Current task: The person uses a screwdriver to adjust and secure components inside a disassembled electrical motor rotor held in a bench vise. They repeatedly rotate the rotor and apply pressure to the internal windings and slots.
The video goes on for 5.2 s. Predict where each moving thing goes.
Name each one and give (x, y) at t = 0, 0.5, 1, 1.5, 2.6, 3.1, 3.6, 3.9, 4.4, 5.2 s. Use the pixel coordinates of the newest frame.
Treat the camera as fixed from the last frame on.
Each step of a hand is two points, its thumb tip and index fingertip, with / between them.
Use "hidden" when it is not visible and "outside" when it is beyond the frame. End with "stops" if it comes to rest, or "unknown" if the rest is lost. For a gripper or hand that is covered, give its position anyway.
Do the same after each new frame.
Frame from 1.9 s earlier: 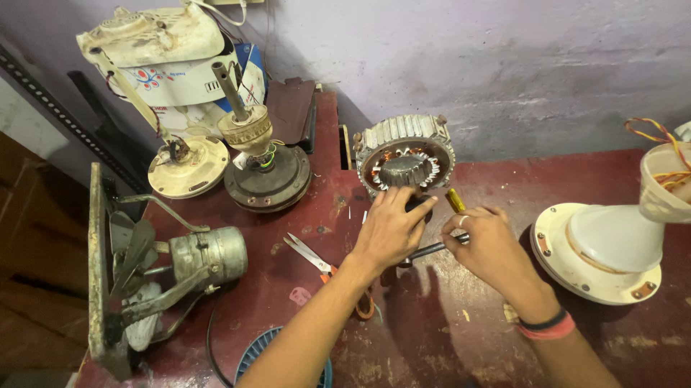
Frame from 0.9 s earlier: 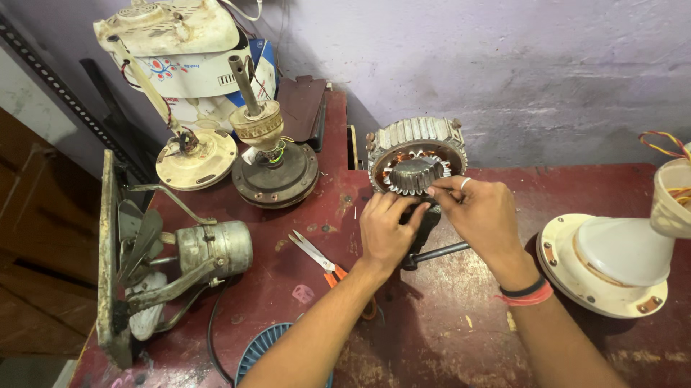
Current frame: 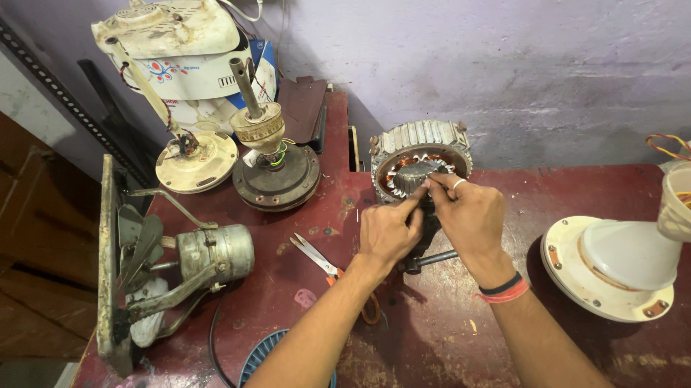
thin copper winding wire: (426, 182) (451, 214) (432, 192) (442, 210) (437, 202) (432, 196) (444, 199) (440, 203) (433, 190) (439, 197)
left hand: (417, 206)/(426, 184) (413, 207)/(419, 180) (416, 208)/(417, 175) (418, 208)/(415, 172) (416, 197)/(419, 164) (426, 197)/(427, 194) (442, 194)/(432, 200) (439, 192)/(429, 200) (437, 190)/(428, 199) (446, 199)/(437, 203)
right hand: (430, 180)/(435, 175) (455, 219)/(460, 211) (436, 196)/(441, 193) (448, 216)/(451, 214) (440, 204)/(445, 207) (435, 195)/(438, 198) (442, 203)/(442, 197) (441, 211)/(440, 202) (469, 132)/(467, 140) (430, 145)/(425, 149)

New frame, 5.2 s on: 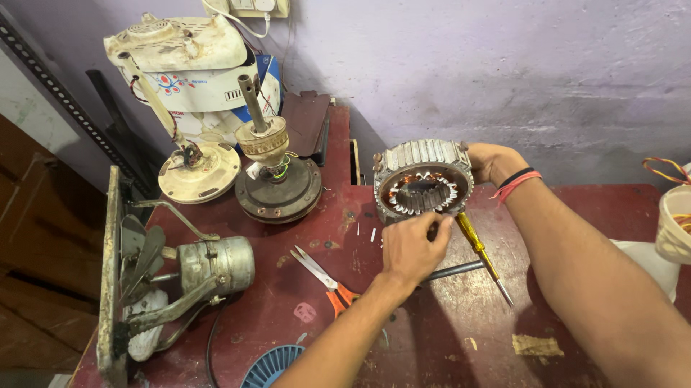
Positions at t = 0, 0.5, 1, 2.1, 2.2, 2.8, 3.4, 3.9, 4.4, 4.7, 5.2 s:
thin copper winding wire: (445, 217) (452, 232) (451, 230) (448, 228) (449, 229) (448, 232) (450, 242) (454, 244) (434, 223) (441, 220) (448, 215)
left hand: (451, 219)/(443, 222) (458, 238)/(449, 241) (457, 235)/(449, 239) (454, 235)/(447, 242) (455, 237)/(446, 244) (455, 240)/(446, 247) (455, 252)/(447, 257) (459, 256)/(452, 259) (434, 229)/(434, 225) (428, 227)/(415, 187) (433, 213)/(425, 199)
right hand: (434, 163)/(429, 167) (436, 163)/(431, 169) (440, 163)/(435, 171) (442, 161)/(439, 173) (444, 161)/(440, 174) (461, 158)/(446, 156) (440, 211)/(441, 173) (436, 213)/(437, 176) (474, 209)/(485, 182) (449, 222)/(458, 218) (451, 216)/(457, 216)

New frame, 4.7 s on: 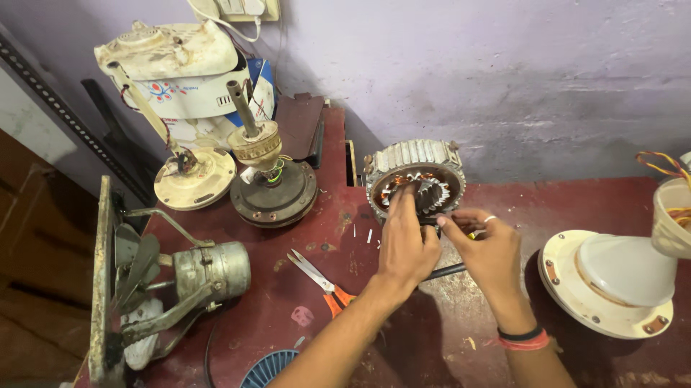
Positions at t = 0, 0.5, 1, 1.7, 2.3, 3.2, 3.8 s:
thin copper winding wire: (436, 218) (443, 212) (441, 212) (444, 216) (437, 231) (437, 231) (447, 228)
left hand: (423, 225)/(409, 184) (428, 210)/(420, 197) (425, 200)/(422, 195) (433, 216)/(423, 198) (444, 238)/(434, 237) (444, 237)/(436, 232) (436, 236)/(429, 215)
right hand: (444, 219)/(454, 215) (446, 213)/(452, 212) (446, 213)/(450, 215) (450, 219)/(453, 222) (462, 201)/(482, 160) (436, 218)/(442, 172) (453, 233)/(459, 226)

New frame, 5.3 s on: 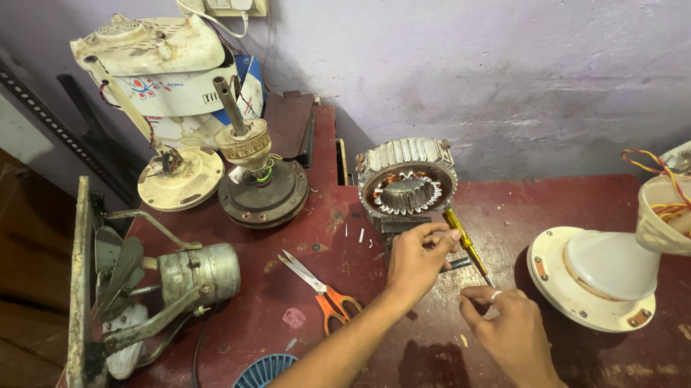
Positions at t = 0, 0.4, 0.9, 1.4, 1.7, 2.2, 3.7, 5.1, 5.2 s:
thin copper winding wire: (457, 269) (432, 222) (429, 218) (435, 226) (434, 220) (441, 236) (445, 237) (458, 259) (458, 271)
left hand: (456, 232)/(450, 227) (431, 221)/(436, 224) (428, 218)/(430, 225) (430, 231)/(440, 230) (425, 228)/(438, 220) (438, 243)/(443, 241) (445, 250)/(438, 242) (421, 232)/(421, 219) (421, 232)/(421, 218)
right hand: (463, 301)/(466, 289) (478, 221)/(476, 198) (471, 174)/(437, 169) (475, 184)/(440, 171) (465, 190)/(437, 170) (427, 212)/(433, 176) (456, 214)/(467, 194) (462, 258)/(468, 255) (464, 274)/(471, 270)

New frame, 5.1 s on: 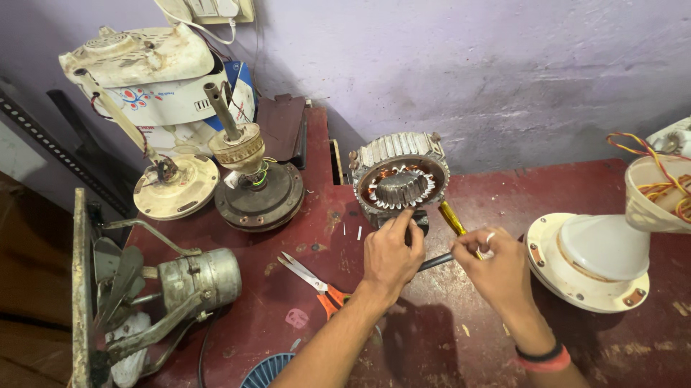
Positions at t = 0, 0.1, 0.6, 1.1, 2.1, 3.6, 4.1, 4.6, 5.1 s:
thin copper winding wire: (450, 246) (452, 258) (454, 320) (429, 218) (436, 218) hidden (415, 212) (422, 211) (424, 210)
left hand: (413, 222)/(412, 209) (413, 221)/(412, 208) (415, 222)/(415, 208) (436, 220)/(427, 220) (434, 220)/(439, 227) (491, 369)/(482, 365) (415, 221)/(414, 213) (409, 218)/(410, 205) (410, 218)/(412, 208)
right hand: (454, 245)/(460, 242) (458, 260)/(464, 257) (455, 321)/(462, 318) (488, 164)/(470, 154) (418, 197)/(418, 173) (417, 198)/(416, 171) (448, 197)/(447, 183) (433, 213)/(447, 202) (435, 208)/(441, 211)

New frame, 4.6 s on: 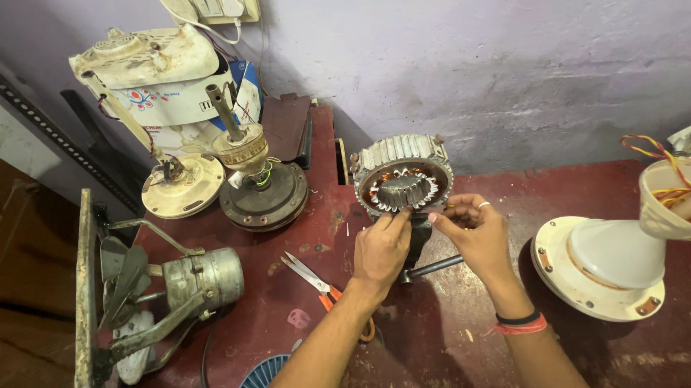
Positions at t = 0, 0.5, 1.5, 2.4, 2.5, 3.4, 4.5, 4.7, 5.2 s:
thin copper winding wire: (421, 214) (423, 213) (436, 220) (461, 280) (466, 281) (431, 201) (422, 215) (423, 215) (417, 214)
left hand: (407, 221)/(409, 208) (409, 221)/(410, 211) (407, 223)/(410, 212) (433, 229)/(445, 208) (431, 229)/(443, 208) (405, 220)/(403, 209) (408, 222)/(403, 189) (413, 211)/(405, 192) (410, 211)/(405, 217)
right hand: (433, 216)/(448, 205) (435, 211)/(441, 214) (446, 222)/(449, 225) (463, 285)/(470, 277) (468, 286)/(473, 275) (433, 199)/(440, 206) (426, 215)/(430, 208) (428, 216)/(431, 213) (425, 216)/(428, 216)

